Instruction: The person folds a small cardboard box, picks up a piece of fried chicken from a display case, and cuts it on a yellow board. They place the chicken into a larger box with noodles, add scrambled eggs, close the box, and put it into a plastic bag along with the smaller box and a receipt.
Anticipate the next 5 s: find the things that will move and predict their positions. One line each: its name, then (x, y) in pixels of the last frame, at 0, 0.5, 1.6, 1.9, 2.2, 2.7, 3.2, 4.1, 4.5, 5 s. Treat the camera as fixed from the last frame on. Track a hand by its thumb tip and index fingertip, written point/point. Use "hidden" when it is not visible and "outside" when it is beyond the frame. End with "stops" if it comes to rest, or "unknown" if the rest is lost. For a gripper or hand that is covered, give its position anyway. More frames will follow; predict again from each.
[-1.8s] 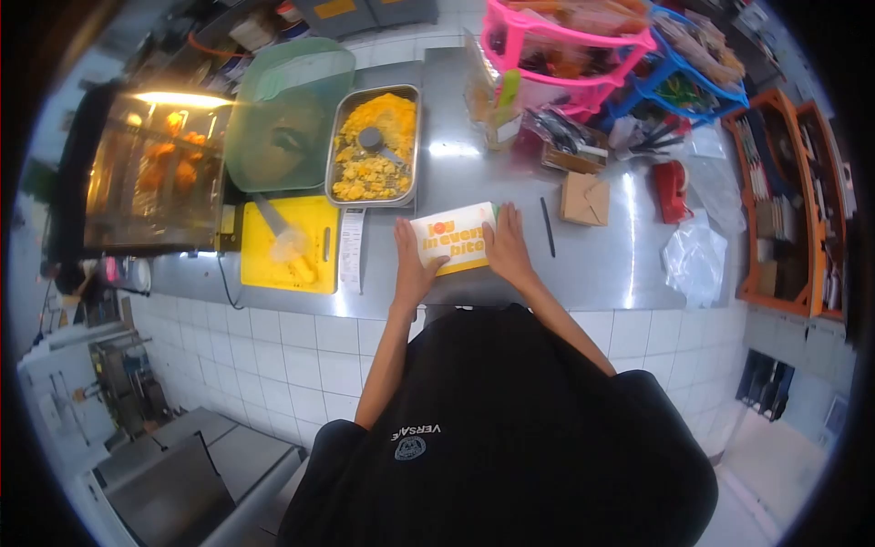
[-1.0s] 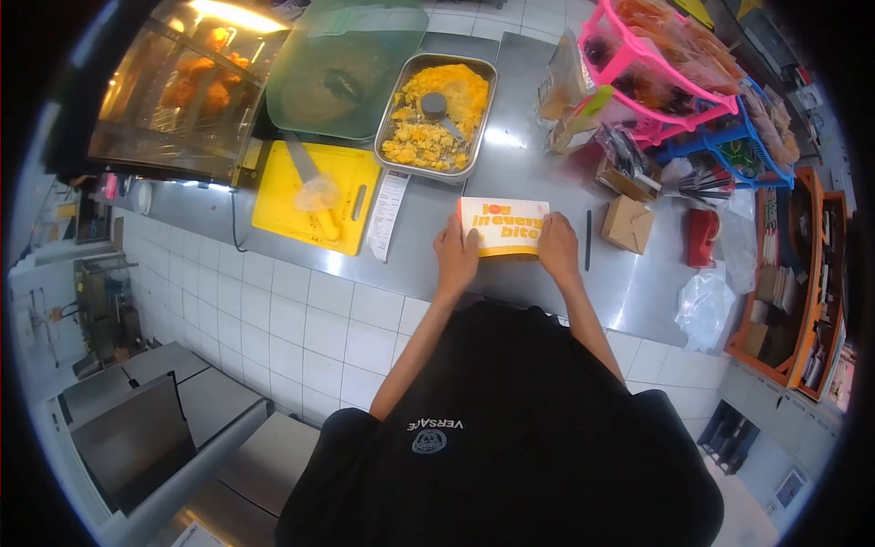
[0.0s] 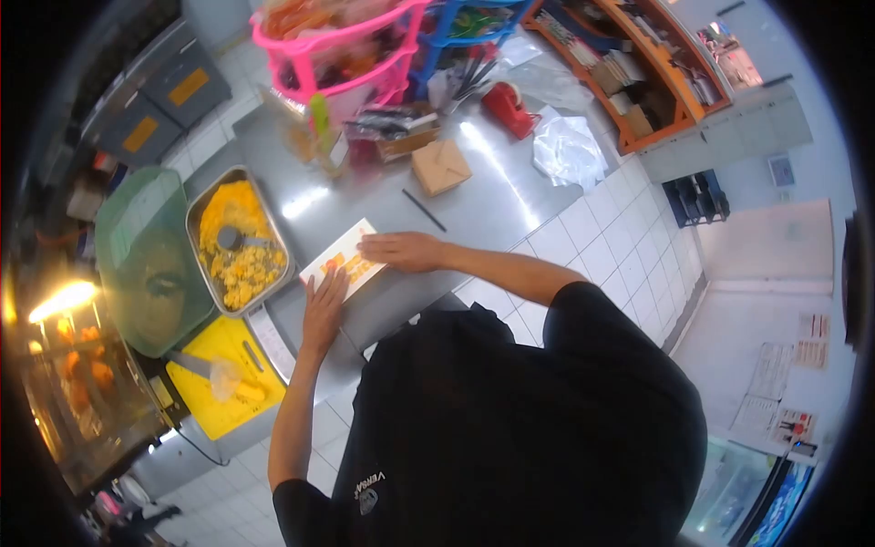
clear plastic bag: (569, 150) (569, 150) (568, 150) (574, 151) (571, 144) (575, 131) (633, 126) (544, 159) (515, 191) (504, 261)
left hand: (340, 302)/(345, 276) (367, 292)/(361, 278) (567, 123)/(557, 125) (574, 108)/(568, 115) (578, 122)/(572, 134) (555, 125)/(549, 126) (650, 112)/(640, 105) (541, 130)/(541, 140) (481, 182)/(491, 170) (477, 283)/(465, 275)
right hand: (387, 265)/(363, 253) (500, 201)/(497, 198) (572, 114)/(565, 121) (581, 103)/(577, 111) (587, 111)/(582, 113) (615, 110)/(612, 111) (646, 102)/(644, 104) (587, 134)/(588, 120) (564, 167)/(561, 135) (560, 215)/(543, 212)

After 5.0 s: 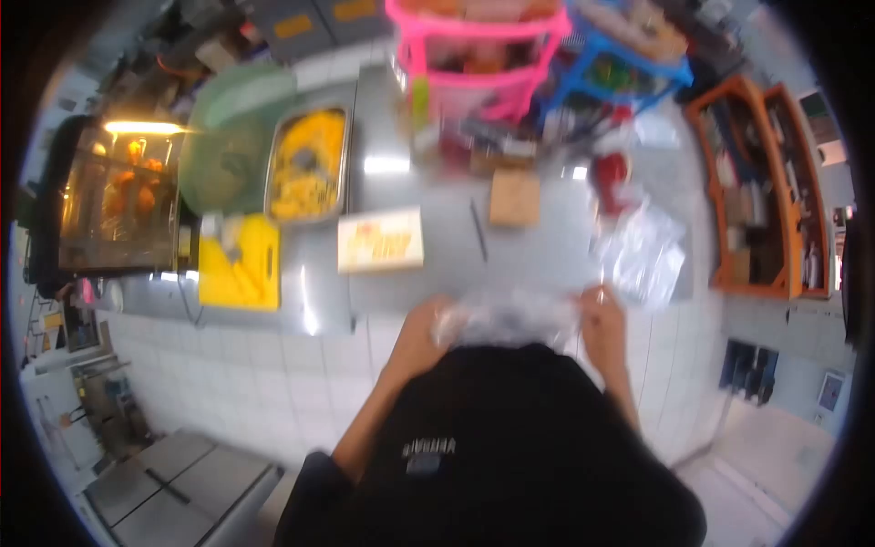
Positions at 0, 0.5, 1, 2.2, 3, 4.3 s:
white printed food box: (381, 241) (381, 241) (381, 241) (383, 235) (388, 230) (398, 282)
clear plastic bag: (509, 320) (462, 302) (437, 283) (417, 301) (417, 301) (360, 290)
left hand: (461, 323)/(459, 309) (373, 290)/(382, 266) (384, 298)/(373, 270) (332, 254)/(331, 238) (340, 257)/(339, 237) (336, 269)/(355, 269)
right hand: (579, 311)/(563, 298) (546, 292)/(539, 280) (454, 285)/(452, 269) (375, 273)/(360, 256) (378, 274)/(371, 252) (414, 318)/(401, 277)

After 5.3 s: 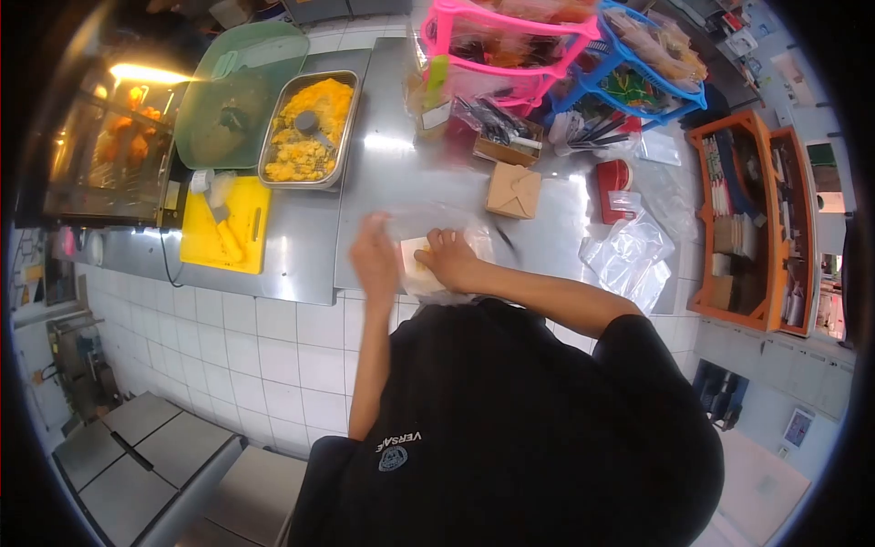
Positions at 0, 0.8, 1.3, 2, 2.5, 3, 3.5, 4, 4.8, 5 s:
white paper receipt: (202, 181) (202, 181) (202, 181) (229, 176) (317, 154) (346, 144) (482, 151) (532, 160) (560, 167) (652, 166)
left hand: (382, 221)/(387, 211) (355, 215)/(349, 213) (221, 194)/(222, 188) (221, 199)/(209, 168) (311, 204)/(289, 135) (342, 121)/(350, 121) (517, 160)/(503, 146) (566, 179)/(554, 168) (592, 184)/(581, 178) (657, 175)/(656, 167)
right hand: (441, 272)/(423, 247) (479, 259)/(475, 252) (441, 162)/(440, 154) (263, 143)/(267, 145) (311, 125)/(308, 129) (484, 190)/(475, 199) (613, 145)/(620, 143) (617, 140)/(616, 135) (676, 150)/(668, 143) (673, 148)/(664, 141)

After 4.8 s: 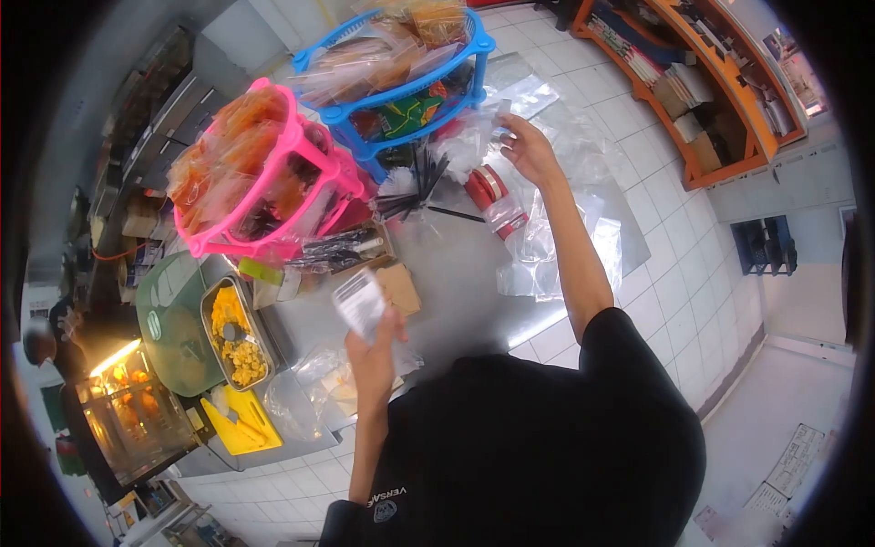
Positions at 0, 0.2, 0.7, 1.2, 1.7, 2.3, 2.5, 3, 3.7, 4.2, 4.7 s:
white printed food box: (349, 386) (349, 386) (349, 386) (349, 386) (349, 386) (349, 386) (349, 386) (349, 386) (364, 382) stops
clear plastic bag: (321, 388) (321, 388) (321, 388) (300, 396) (277, 440) (277, 440) (294, 413) (318, 389) (365, 380) (379, 376) (368, 384)
white paper receipt: (362, 304) (488, 173) (480, 155) (270, 415) (244, 451) (247, 404) (240, 359) (300, 370) (359, 378) (373, 373) (362, 377)
black pen: (455, 213) (455, 213) (455, 213) (455, 213) (455, 213) (455, 213) (455, 213) (455, 213) (455, 213) (442, 213) (409, 268)
clear plastic spoon: (498, 120) (490, 135) (581, 170) (280, 428) (324, 382) hidden hidden hidden hidden hidden hidden
left hand: (390, 309)/(389, 295) (489, 188)/(488, 174) (498, 180)/(497, 174) (274, 409)/(259, 401) (236, 431)/(250, 418) (252, 404)/(252, 383) (278, 405)/(265, 395) (306, 400)/(306, 393) (368, 385)/(341, 377) (393, 363)/(351, 370) (364, 387)/(341, 370)
right hand: (510, 119)/(497, 117) (504, 121)/(491, 119) (598, 163)/(594, 155) (300, 432)/(290, 438) (326, 391)/(339, 379) (273, 402)/(279, 392) (266, 384)/(260, 378) (361, 363)/(362, 354) (399, 377)/(386, 366) (446, 241)/(443, 222) (410, 307)/(402, 299)

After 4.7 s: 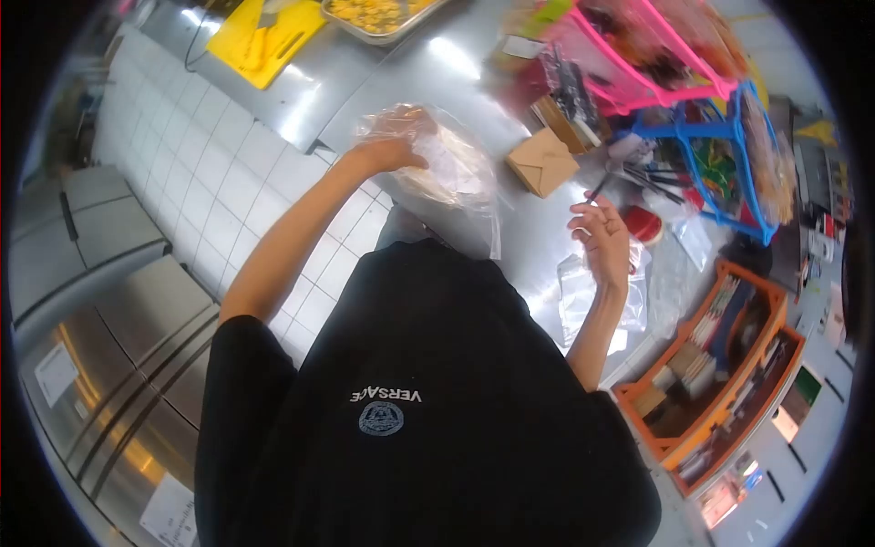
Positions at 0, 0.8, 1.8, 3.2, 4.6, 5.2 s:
white printed food box: (435, 167) (427, 164) (424, 167) (414, 121) (418, 129) (437, 148)
clear plastic bag: (437, 167) (429, 146) (423, 150) (418, 103) (429, 130) (425, 134)
white paper receipt: (444, 157) (423, 148) (426, 155) (419, 124) hidden hidden
black pen: (599, 187) (460, 143) (469, 155) (579, 254) stops
left hand: (420, 160)/(428, 126) (410, 157)/(436, 129) (408, 161)/(433, 134) (394, 63)/(390, 92) (440, 160)/(463, 151) (454, 171)/(452, 154)
right hand: (591, 207)/(585, 192) (431, 154)/(434, 147) (439, 162)/(441, 154) (481, 113)/(481, 135) (432, 139)/(456, 119) (416, 142)/(444, 110)

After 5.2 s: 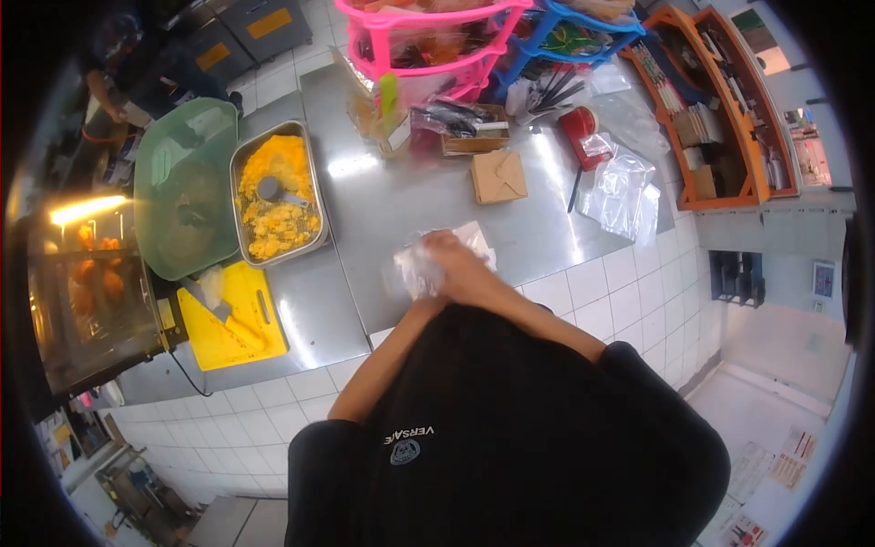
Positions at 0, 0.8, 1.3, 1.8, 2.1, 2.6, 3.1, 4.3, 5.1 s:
white printed food box: (451, 257) (548, 223) (483, 254) (465, 248) (476, 240) (465, 239) (471, 236) (467, 240) (465, 247)
clear plastic bag: (437, 260) (515, 215) (468, 252) (454, 254) (463, 240) (462, 243) (453, 235) (448, 227) (444, 230)
white paper receipt: hidden (536, 207) (492, 250) (474, 241) (483, 234) (478, 225) (476, 218) (475, 224) (473, 213)
left hand: (474, 255)/(460, 247) (521, 170)/(484, 173) (472, 241)/(468, 228) (461, 241)/(445, 247) (467, 231)/(454, 237) (472, 248)/(456, 236) (461, 238)/(458, 228) (450, 230)/(445, 232) (454, 231)/(449, 227)
right hand: (438, 270)/(425, 234) (531, 184)/(501, 190) (587, 78)/(584, 87) (533, 78)/(529, 75) (593, 99)/(590, 100) (464, 253)/(457, 253) (474, 240)/(471, 238) (467, 268)/(456, 258) (463, 230)/(460, 226)

